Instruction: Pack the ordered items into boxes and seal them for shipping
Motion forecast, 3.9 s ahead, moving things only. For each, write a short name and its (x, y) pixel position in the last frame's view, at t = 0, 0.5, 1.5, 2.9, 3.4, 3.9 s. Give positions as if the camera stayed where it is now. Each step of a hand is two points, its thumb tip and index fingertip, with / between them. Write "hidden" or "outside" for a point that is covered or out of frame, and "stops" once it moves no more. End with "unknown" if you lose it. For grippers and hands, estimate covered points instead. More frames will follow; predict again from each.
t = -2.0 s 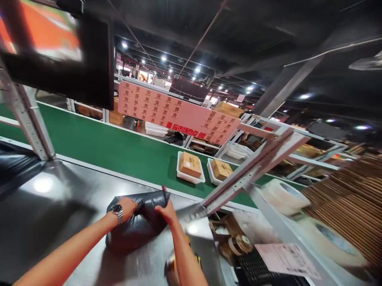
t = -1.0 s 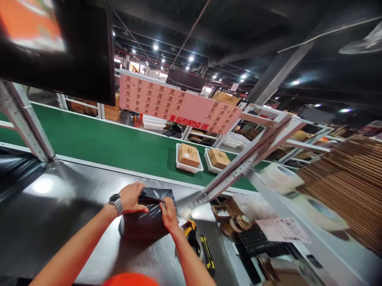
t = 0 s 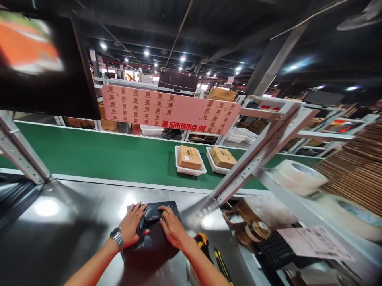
black plastic-wrapped parcel: (152, 234) (150, 223) (148, 231) (154, 238) (150, 247) (150, 247)
yellow tape dispenser with tape roll: (200, 256) (200, 256) (200, 256) hidden (162, 214) (134, 212)
left hand: (146, 232)/(147, 219) (144, 209)/(148, 204) (159, 246)/(154, 210) (148, 217)/(149, 204) (129, 186)/(142, 197) unknown

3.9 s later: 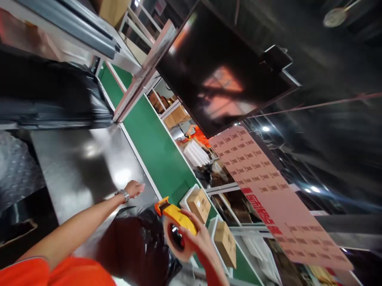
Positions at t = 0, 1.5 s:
yellow tape dispenser with tape roll: (178, 229) outside
right hand: (176, 224)/(177, 210) outside

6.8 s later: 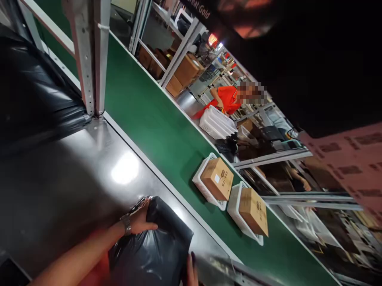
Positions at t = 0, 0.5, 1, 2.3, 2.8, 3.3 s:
black plastic-wrapped parcel: hidden (160, 229) (159, 232) (154, 248) (151, 255) (148, 253)

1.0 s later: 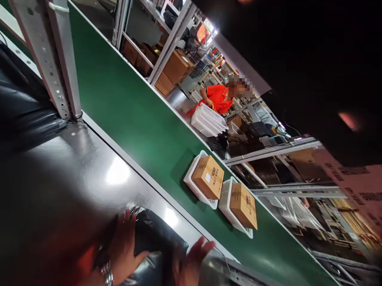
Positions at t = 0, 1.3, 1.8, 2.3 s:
black plastic-wrapped parcel: (150, 250) (147, 263) (143, 274) (139, 274)
right hand: (176, 240)/(199, 228) (181, 261)/(168, 257) (174, 265)/(159, 261) outside

